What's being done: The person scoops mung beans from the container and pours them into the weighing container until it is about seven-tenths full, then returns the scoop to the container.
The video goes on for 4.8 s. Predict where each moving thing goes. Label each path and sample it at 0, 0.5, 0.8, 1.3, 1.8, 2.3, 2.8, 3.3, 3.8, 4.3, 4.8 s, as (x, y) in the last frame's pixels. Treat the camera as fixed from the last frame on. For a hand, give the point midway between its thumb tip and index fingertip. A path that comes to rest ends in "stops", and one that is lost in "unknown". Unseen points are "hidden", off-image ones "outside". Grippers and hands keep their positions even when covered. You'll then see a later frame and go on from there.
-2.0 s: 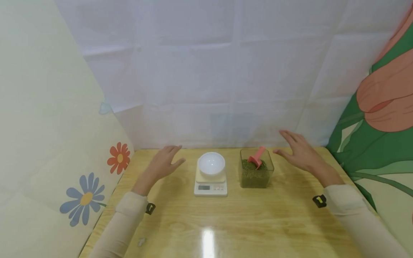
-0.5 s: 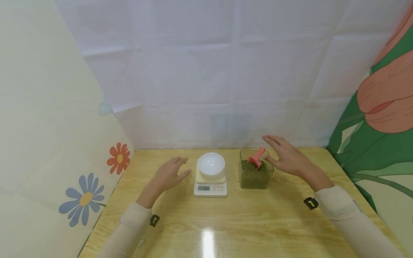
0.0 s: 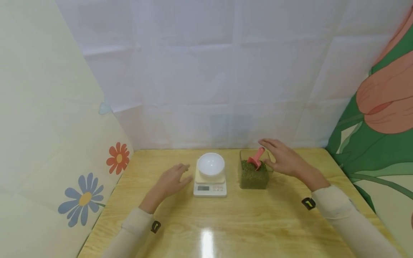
left hand: (192, 173) (196, 180) (197, 184) (201, 192) (201, 195) stops
right hand: (265, 152) (262, 155) (261, 156) (258, 158) (260, 158) (261, 159) (263, 160) (266, 161) (268, 159) (271, 158) (272, 159)

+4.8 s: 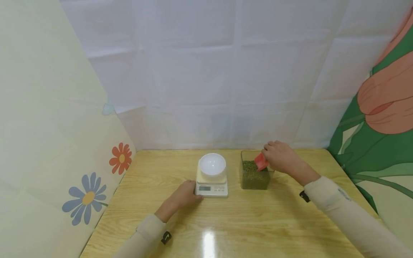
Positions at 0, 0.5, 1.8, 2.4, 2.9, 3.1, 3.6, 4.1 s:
right hand: (272, 159) (272, 161) (270, 162) (267, 162) (264, 162) stops

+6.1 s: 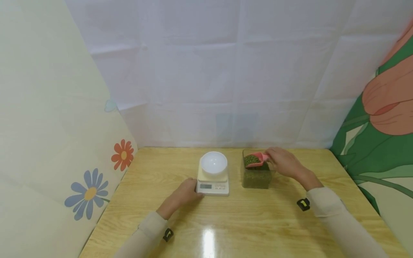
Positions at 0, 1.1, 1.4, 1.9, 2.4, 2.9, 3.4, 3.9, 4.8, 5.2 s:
red plastic scoop: (258, 158) (259, 156) (260, 156) (259, 154) (256, 150) (249, 150) (243, 150) (236, 151) (231, 153) (230, 153)
right hand: (268, 160) (271, 157) (271, 157) (271, 154) (268, 151) (260, 151) (254, 150) (248, 152) (242, 153) (241, 154)

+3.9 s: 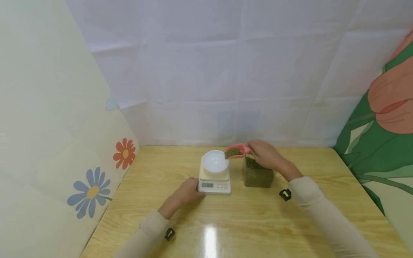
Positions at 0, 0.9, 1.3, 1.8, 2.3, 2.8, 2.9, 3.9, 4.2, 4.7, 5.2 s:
right hand: (250, 151) (244, 152) (243, 153) (243, 153) (243, 153) (241, 152) (240, 152) (240, 152) (243, 153) (247, 151) (255, 151)

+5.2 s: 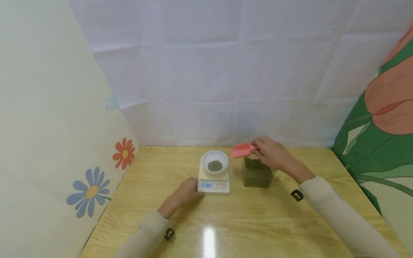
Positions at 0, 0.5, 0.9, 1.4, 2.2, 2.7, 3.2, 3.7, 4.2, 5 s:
red plastic scoop: (244, 150) (252, 148) (259, 148) (265, 150) (267, 154) (266, 156) (264, 158) (262, 158) (262, 159) (259, 159)
right hand: (254, 151) (264, 149) (271, 150) (277, 151) (278, 154) (276, 155) (273, 158) (272, 159) (270, 159) (267, 160)

